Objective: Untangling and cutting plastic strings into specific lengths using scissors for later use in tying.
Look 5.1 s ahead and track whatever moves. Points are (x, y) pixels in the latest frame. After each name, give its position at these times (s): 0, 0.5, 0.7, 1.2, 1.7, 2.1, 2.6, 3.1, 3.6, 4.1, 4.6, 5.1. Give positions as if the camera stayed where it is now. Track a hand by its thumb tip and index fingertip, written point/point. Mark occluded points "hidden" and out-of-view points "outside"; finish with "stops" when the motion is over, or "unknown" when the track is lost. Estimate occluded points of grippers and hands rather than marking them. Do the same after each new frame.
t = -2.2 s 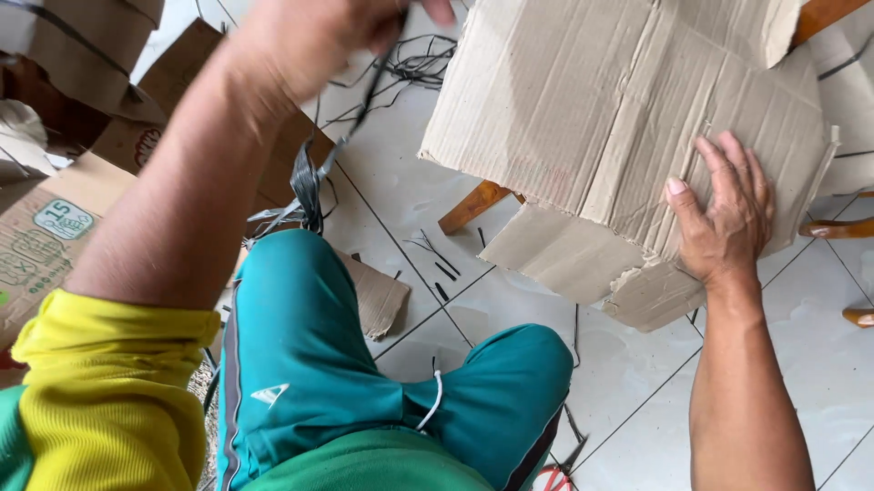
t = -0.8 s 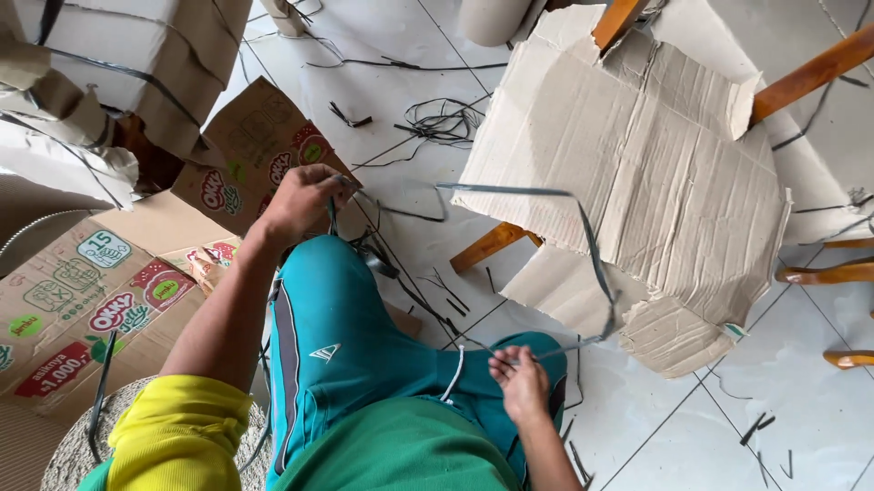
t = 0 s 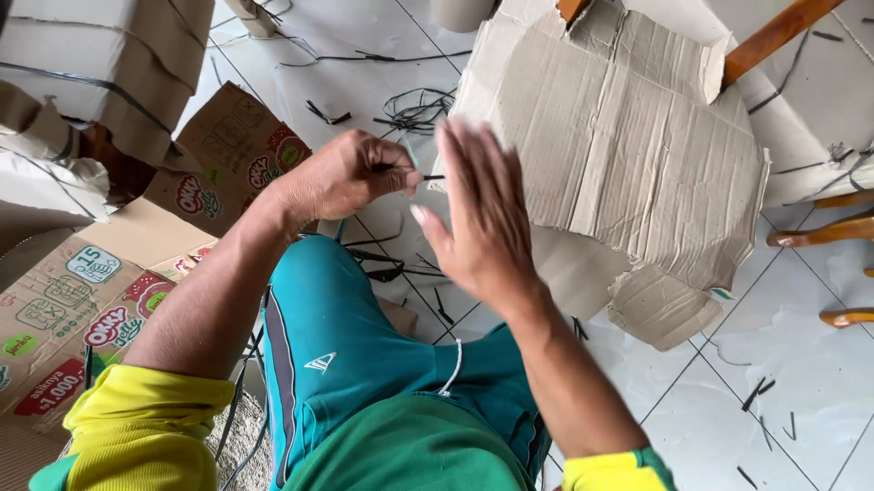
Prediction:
dark grey plastic string bundle: (389, 170) (388, 248) (408, 287) (318, 183) (327, 184) (414, 221) (410, 244) (432, 259) (445, 253) (454, 265) (454, 267) (448, 269)
left hand: (409, 179)/(409, 191) (351, 234)/(351, 233) (379, 284)/(393, 251) (269, 183)/(266, 190) (286, 199)/(281, 162) (408, 219)/(417, 199) (409, 231)/(416, 233) (423, 240)/(443, 225) (442, 261)/(440, 261) (452, 269)/(446, 280) (445, 256)/(444, 260) (444, 244)/(445, 270)
right hand: (421, 212)/(438, 144) (647, 78)/(619, 100) (806, 46)/(765, 66) unknown

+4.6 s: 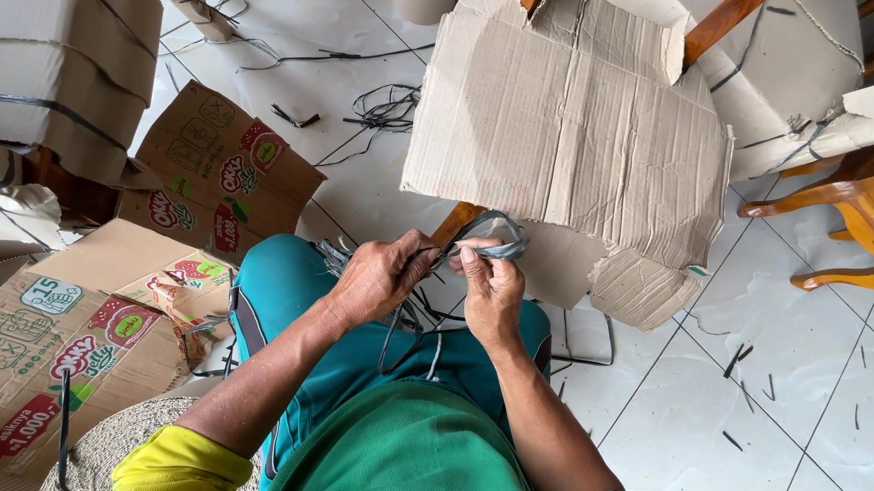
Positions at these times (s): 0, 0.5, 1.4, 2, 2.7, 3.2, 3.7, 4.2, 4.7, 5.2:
dark grey plastic string bundle: (440, 262) (434, 264) (437, 276) (420, 270) (439, 282) (257, 214) (211, 208) (247, 189) (297, 220) (531, 251)
left hand: (430, 252)/(429, 255) (429, 239)/(431, 266) (450, 272)/(455, 274) (418, 237)/(405, 267) (425, 275)/(412, 284) (203, 142)/(216, 163) (229, 94)/(216, 101) (224, 54)/(231, 75) (311, 161)/(319, 146) (574, 280)/(563, 289)
right hand: (469, 250)/(458, 248) (443, 257)/(437, 243) (440, 266)/(443, 251) (493, 249)/(486, 243) (620, 234)/(604, 187) outside outside outside outside (601, 225)/(547, 229)

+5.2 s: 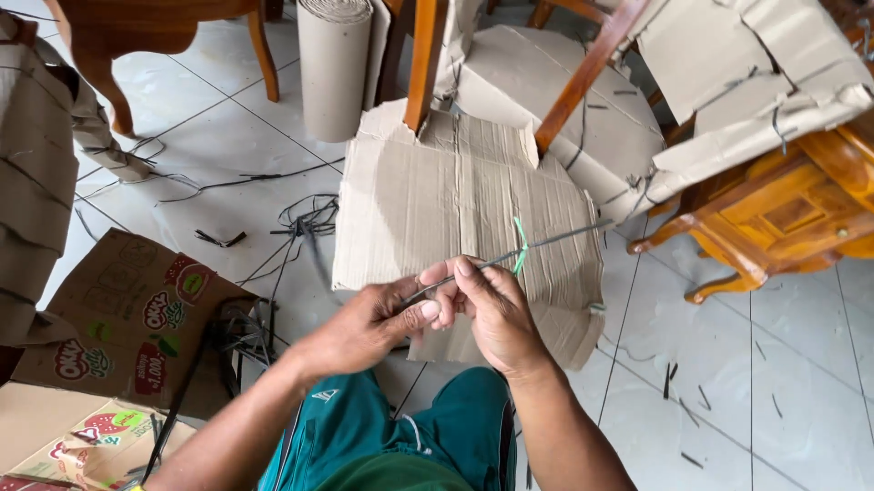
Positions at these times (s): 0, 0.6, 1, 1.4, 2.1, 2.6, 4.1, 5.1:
dark grey plastic string bundle: (417, 293) (342, 213) (305, 171) (321, 127) (429, 135) (429, 133) (432, 141) (446, 155)
left hand: (447, 307)/(448, 318) (341, 216)/(345, 230) (309, 157)/(316, 171) (333, 109)/(337, 114) (414, 120)/(417, 125) (443, 155)/(452, 139) (465, 152)/(457, 153) (348, 152)/(338, 163)
right hand: (465, 262)/(430, 274) (373, 233)/(356, 229) (384, 202)/(367, 208) (488, 168)/(474, 167) (456, 143)/(458, 148) (469, 148)/(469, 155) (502, 160)/(499, 150) (544, 199)/(538, 209)

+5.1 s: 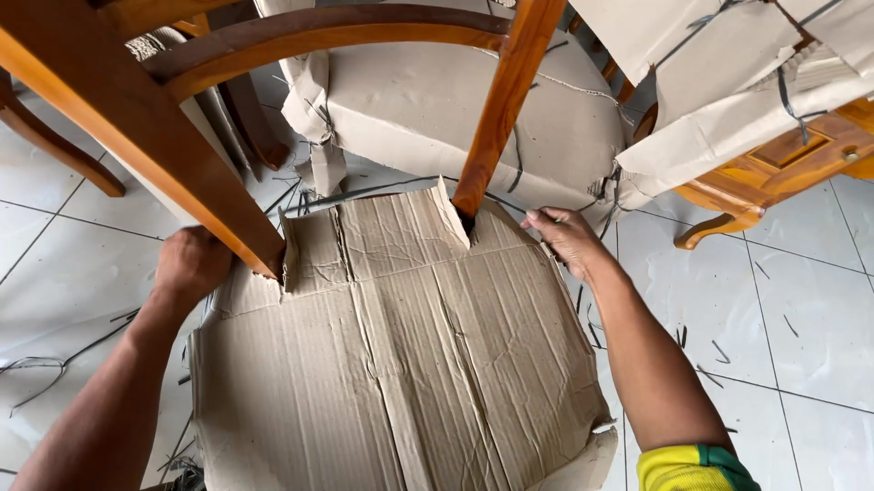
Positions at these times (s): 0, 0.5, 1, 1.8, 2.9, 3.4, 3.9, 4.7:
dark grey plastic string bundle: (369, 191) (505, 211) (222, 282) (206, 334) (190, 392) (190, 373) (184, 435) outside
left hand: (222, 239)/(217, 252) (216, 241)/(212, 243) (217, 291)/(221, 278) (231, 399)/(200, 355) (250, 383)/(204, 355) (244, 378)/(196, 353) (241, 394)/(188, 357) (192, 461)/(185, 413)
right hand: (530, 215)/(524, 227) (541, 234)/(536, 233) (542, 271)/(534, 254) (616, 275)/(594, 250) (593, 374)/(577, 345) (638, 305)/(617, 285) (601, 430)/(595, 385) (558, 434)/(554, 400)

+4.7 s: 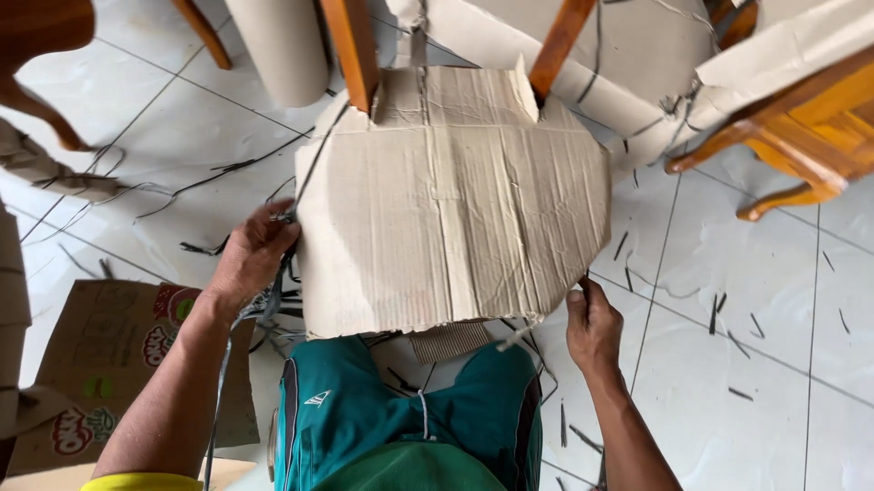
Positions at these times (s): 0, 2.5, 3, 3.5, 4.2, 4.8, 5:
dark grey plastic string bundle: (270, 280) hidden hidden hidden (323, 299) (303, 328) (305, 335)

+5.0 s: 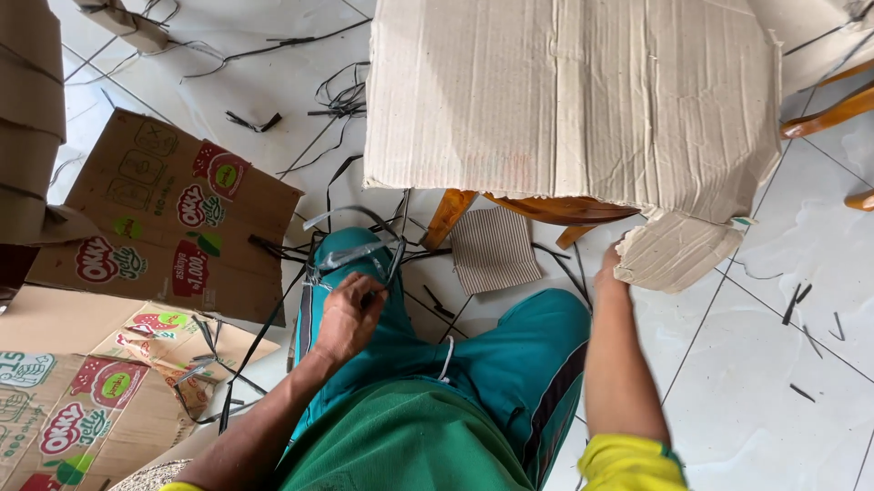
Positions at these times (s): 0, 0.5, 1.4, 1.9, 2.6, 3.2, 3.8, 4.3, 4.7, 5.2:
dark grey plastic string bundle: (348, 259) (382, 292) (415, 300) (405, 296) (405, 288) stops
left hand: (384, 298)/(387, 298) (413, 342)/(414, 339) (430, 320)/(420, 316) (416, 308)/(418, 301) (421, 302)/(421, 290) (422, 304)/(420, 291) (416, 300)/(403, 300) (409, 289)/(392, 285) (424, 302)/(423, 284) (426, 308)/(426, 290)
right hand: (620, 237)/(606, 239) (421, 305)/(420, 293) (439, 301)/(451, 275) (417, 312)/(433, 292) (436, 304)/(436, 300) (430, 301)/(435, 295) (434, 305)/(429, 300) (429, 305)/(429, 297) stops

